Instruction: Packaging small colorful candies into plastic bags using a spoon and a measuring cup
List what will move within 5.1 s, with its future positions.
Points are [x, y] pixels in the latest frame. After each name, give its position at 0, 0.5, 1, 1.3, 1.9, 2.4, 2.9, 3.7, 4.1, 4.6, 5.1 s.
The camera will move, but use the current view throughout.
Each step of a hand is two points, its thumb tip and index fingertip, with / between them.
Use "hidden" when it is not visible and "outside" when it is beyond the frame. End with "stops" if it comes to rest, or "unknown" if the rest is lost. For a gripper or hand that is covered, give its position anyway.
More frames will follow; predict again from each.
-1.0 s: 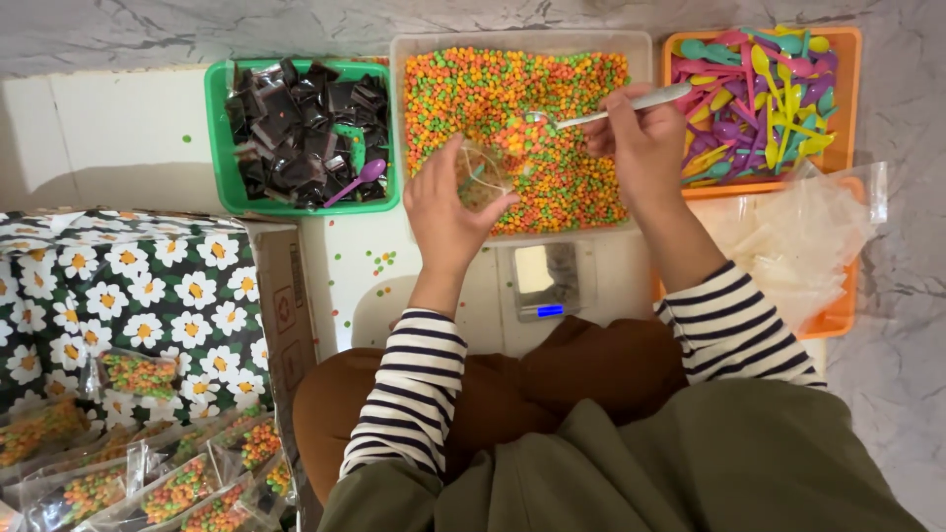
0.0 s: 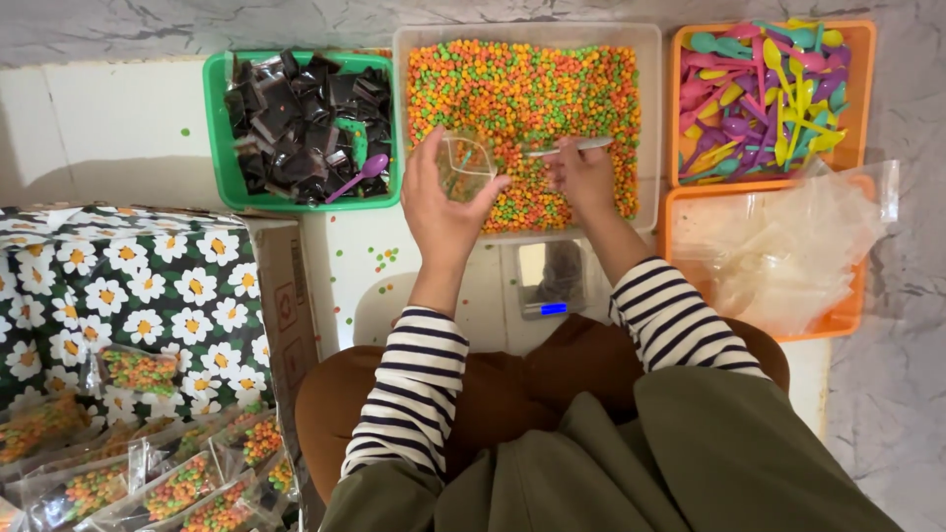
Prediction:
metal spoon: [550, 151] [598, 116] [589, 119] [555, 156] [605, 117] [596, 111] [550, 157] [549, 145] [583, 138] [599, 180] [608, 189]
small clear plastic candy bag: [464, 168] [483, 170] [468, 166] [455, 165] [488, 172] [456, 161] [455, 161] [495, 163] [495, 168] [487, 178] [522, 299]
left hand: [512, 177]/[439, 126] [523, 192]/[462, 135] [511, 177]/[446, 132] [499, 173]/[426, 131] [526, 193]/[468, 138] [497, 170]/[435, 135] [502, 170]/[416, 125] [528, 193]/[461, 131] [527, 191]/[472, 133] [493, 169]/[471, 125] [532, 353]/[518, 291]
right hand: [564, 140]/[555, 145] [617, 95]/[609, 103] [607, 107]/[598, 112] [560, 151]/[551, 156] [626, 95]/[617, 103] [614, 102]/[606, 103] [560, 148]/[550, 155] [553, 132]/[554, 138] [597, 147]/[597, 138] [592, 212]/[603, 179] [607, 289]/[597, 261]

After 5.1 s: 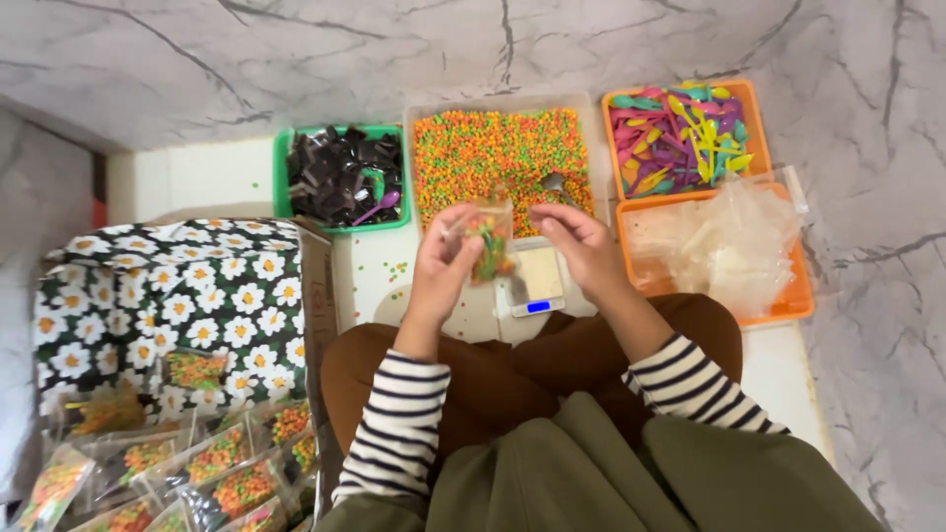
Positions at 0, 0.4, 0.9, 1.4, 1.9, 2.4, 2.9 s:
small clear plastic candy bag: [488, 242] [517, 339] [518, 364] [517, 275] stops
left hand: [484, 243]/[472, 206] [554, 387]/[513, 300] [526, 373]/[524, 367] [470, 294]/[467, 290] [458, 270]/[427, 267] [400, 273]/[400, 281] [476, 272]/[449, 276]
right hand: [544, 221]/[536, 206] [518, 343]/[512, 331] [555, 365]/[549, 358] [656, 296]/[668, 276] [648, 280]/[653, 271] [658, 283]/[661, 276] [672, 295]/[664, 281]

